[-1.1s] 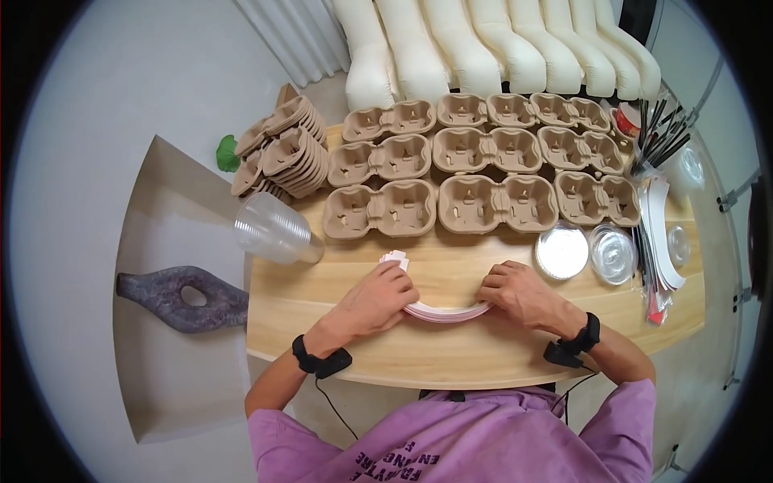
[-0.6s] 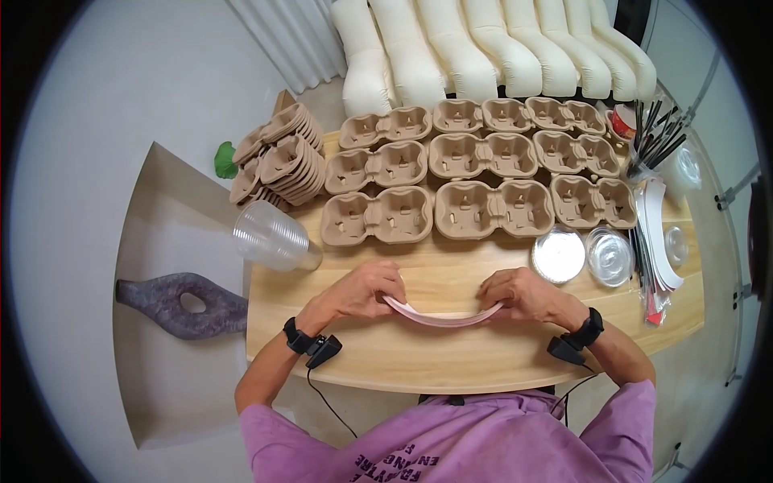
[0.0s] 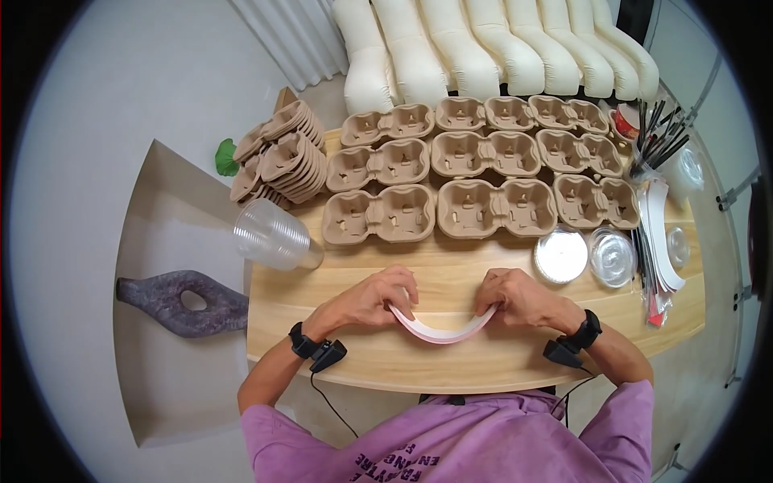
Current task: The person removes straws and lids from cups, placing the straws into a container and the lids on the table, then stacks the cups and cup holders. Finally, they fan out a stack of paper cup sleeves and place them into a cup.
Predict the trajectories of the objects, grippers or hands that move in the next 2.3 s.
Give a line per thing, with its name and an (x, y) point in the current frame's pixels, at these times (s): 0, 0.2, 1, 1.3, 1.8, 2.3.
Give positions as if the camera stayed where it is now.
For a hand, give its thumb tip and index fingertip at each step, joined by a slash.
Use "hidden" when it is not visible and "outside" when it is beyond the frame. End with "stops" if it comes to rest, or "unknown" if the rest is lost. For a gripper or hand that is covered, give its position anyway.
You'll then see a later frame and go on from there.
stack of pink and white paper cup sleeves: (442, 336) (433, 321) (406, 321) (355, 329) (309, 304) (309, 300)
left hand: (397, 322)/(409, 319) (381, 309)/(395, 306) (396, 332)/(402, 325) (350, 341)/(360, 331) (299, 309)/(302, 302) (296, 306)/(301, 295)
right hand: (507, 313)/(479, 309) (497, 310)/(480, 304) (455, 310)/(448, 301) (412, 311)/(404, 301) (353, 309)/(333, 271) (349, 302)/(328, 261)

